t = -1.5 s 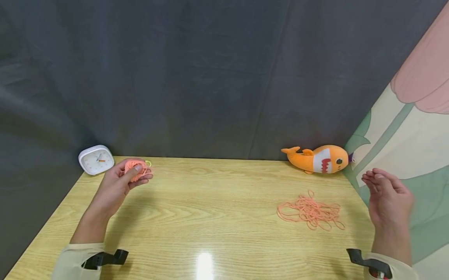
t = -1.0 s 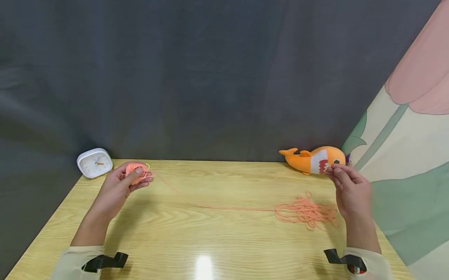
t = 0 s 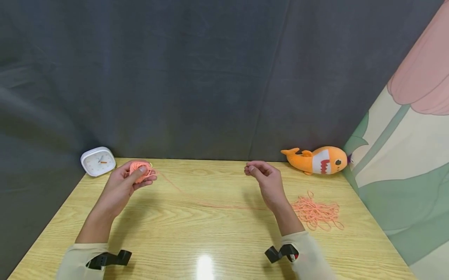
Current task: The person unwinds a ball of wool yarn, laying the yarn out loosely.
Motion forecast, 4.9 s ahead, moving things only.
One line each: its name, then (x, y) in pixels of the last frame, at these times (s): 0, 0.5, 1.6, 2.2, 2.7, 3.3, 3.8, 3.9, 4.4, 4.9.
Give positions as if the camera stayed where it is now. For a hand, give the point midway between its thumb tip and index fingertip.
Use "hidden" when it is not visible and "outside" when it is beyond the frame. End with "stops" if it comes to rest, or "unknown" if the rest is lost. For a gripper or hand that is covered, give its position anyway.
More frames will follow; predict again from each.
orange ball of wool yarn: (141, 170) (141, 170) (140, 170) (140, 170) (151, 173) stops
left hand: (154, 167) (154, 167) (154, 166) (153, 166) (159, 169) stops
right hand: (253, 166) (222, 175) (189, 192) (199, 187) (223, 178) (243, 174) (267, 169) (272, 168) (291, 166) (308, 163)

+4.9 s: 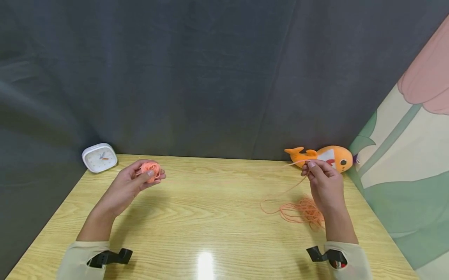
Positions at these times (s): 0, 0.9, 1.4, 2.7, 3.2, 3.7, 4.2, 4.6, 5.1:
orange ball of wool yarn: (150, 171) (149, 173) (148, 174) (149, 176) (147, 175) (144, 172) (140, 169) (140, 168) (148, 172)
left hand: (162, 168) (163, 171) (160, 169) (158, 171) (156, 171) (150, 168) (146, 165) (145, 165) (153, 168)
right hand: (313, 163) (339, 160) (345, 160) (380, 166) (396, 170) (400, 173) (403, 175) (397, 175) (384, 170)

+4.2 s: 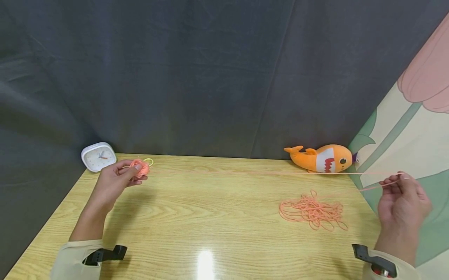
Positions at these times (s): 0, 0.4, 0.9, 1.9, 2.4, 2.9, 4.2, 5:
orange ball of wool yarn: (140, 168) (139, 167) (147, 171) (151, 171) (150, 170) (149, 168) (149, 166) (153, 170)
left hand: (145, 165) (144, 164) (153, 167) (156, 167) (157, 166) (156, 164) (155, 165) (157, 168)
right hand: (403, 173) (397, 173) (384, 168) (240, 170) (204, 182) (188, 194) (231, 180) (264, 168)

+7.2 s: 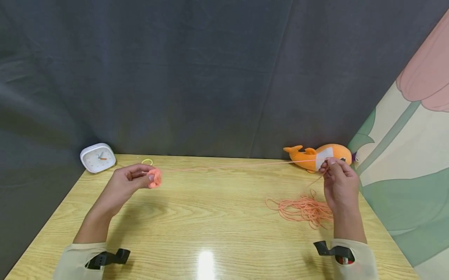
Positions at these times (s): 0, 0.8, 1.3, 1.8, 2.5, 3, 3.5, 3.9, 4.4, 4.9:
orange ball of wool yarn: (154, 178) (149, 181) (151, 180) (147, 177) (150, 177) (151, 177) (151, 177) (149, 174) (147, 172) (145, 171)
left hand: (161, 174) (159, 176) (160, 176) (153, 171) (156, 172) (158, 172) (158, 172) (156, 169) stops
right hand: (332, 159) (350, 158) (367, 162) (384, 168) (382, 170) (322, 163) (259, 168) (227, 174) (198, 187) (190, 201)

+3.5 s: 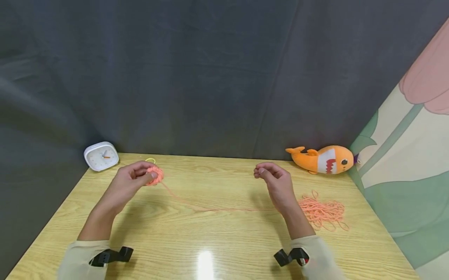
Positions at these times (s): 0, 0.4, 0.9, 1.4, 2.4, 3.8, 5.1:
right hand: (262, 169) (229, 174) (201, 187) (192, 200) (230, 182) (285, 163) (320, 161)

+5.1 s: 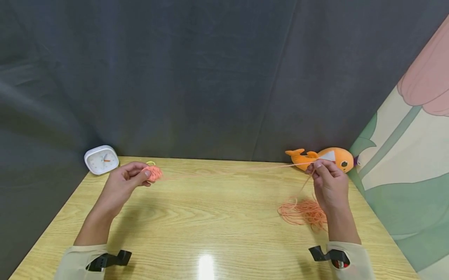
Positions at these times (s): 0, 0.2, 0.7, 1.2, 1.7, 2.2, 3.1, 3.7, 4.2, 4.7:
right hand: (319, 163) (325, 165) (344, 163) (358, 166) (375, 173) (378, 176) (327, 169) (255, 168) (221, 174) (190, 187)

